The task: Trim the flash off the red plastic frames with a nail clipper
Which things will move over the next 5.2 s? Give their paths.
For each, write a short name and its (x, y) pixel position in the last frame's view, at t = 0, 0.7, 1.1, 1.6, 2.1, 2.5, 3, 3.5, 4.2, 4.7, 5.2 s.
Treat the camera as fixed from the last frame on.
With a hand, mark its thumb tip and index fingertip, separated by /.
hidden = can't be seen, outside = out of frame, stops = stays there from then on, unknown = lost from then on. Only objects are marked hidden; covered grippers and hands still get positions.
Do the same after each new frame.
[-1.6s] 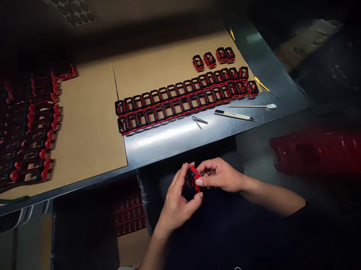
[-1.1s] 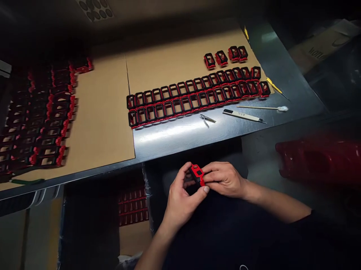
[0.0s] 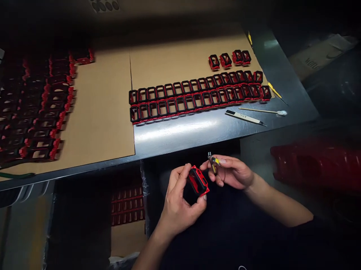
red and black plastic frame: (198, 181) (203, 186) (200, 184) (197, 181) (195, 179) (199, 187) (199, 189) (199, 189) (187, 190) (184, 195) (190, 196)
metal nail clipper: (213, 163) (215, 167) (206, 166) (204, 171) (209, 178) (213, 184) (212, 188) (212, 189) (203, 170) (205, 127) (205, 125)
left hand: (198, 191)/(192, 162) (200, 197)/(187, 162) (199, 197)/(196, 168) (194, 193)/(192, 167) (204, 189)/(193, 166) (201, 198)/(193, 171) (201, 203)/(191, 177) (200, 199)/(192, 175) (196, 204)/(179, 178) (195, 207)/(172, 188) (196, 204)/(180, 193)
right hand: (220, 163)/(210, 167) (217, 168)/(211, 173) (213, 166)/(205, 174) (205, 176)/(198, 176) (203, 198)/(201, 193) (219, 187)/(213, 179) (211, 202)/(210, 199) (210, 203)/(209, 200) (208, 181)/(208, 179) (205, 129)/(208, 129) (192, 193)/(189, 193)

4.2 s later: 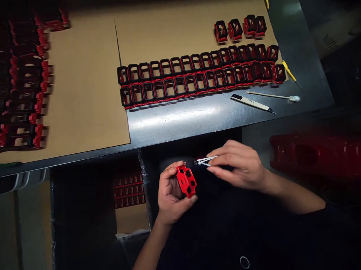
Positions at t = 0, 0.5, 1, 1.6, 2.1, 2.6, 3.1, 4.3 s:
red and black plastic frame: (187, 181) (183, 186) (190, 187) (192, 190) (193, 192) (193, 191) (193, 188) (190, 181)
metal nail clipper: (205, 160) (206, 113) stops
left hand: (196, 195)/(178, 169) (195, 197)/(171, 179) (196, 194)/(180, 185) (196, 195)/(186, 189) (197, 199)/(185, 190) (198, 198)/(187, 188) (199, 195)/(185, 181) (202, 198)/(182, 169)
right hand: (210, 173)/(210, 171) (207, 116)/(210, 115) (192, 183)/(189, 183) (197, 188)/(191, 188) (199, 192)/(189, 189) (200, 188)/(193, 189) (196, 188)/(201, 189) (199, 194)/(196, 182)

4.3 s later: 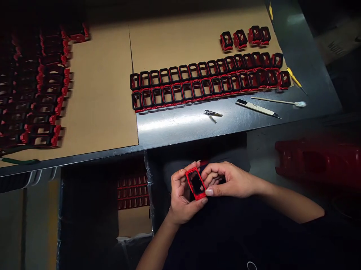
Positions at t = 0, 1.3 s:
left hand: (207, 201)/(188, 171) (188, 192)/(180, 185)
right hand: (205, 197)/(201, 184) (196, 190)/(195, 179)

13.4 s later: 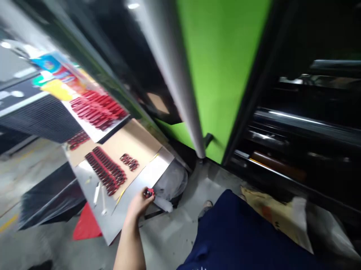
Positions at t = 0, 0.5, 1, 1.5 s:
red and black plastic frame: (149, 194) (138, 184) hidden hidden
blue and white spray can: hidden hidden (301, 199) outside
left hand: (157, 191)/(154, 190) (139, 190)/(134, 186) (228, 219)/(232, 195) outside

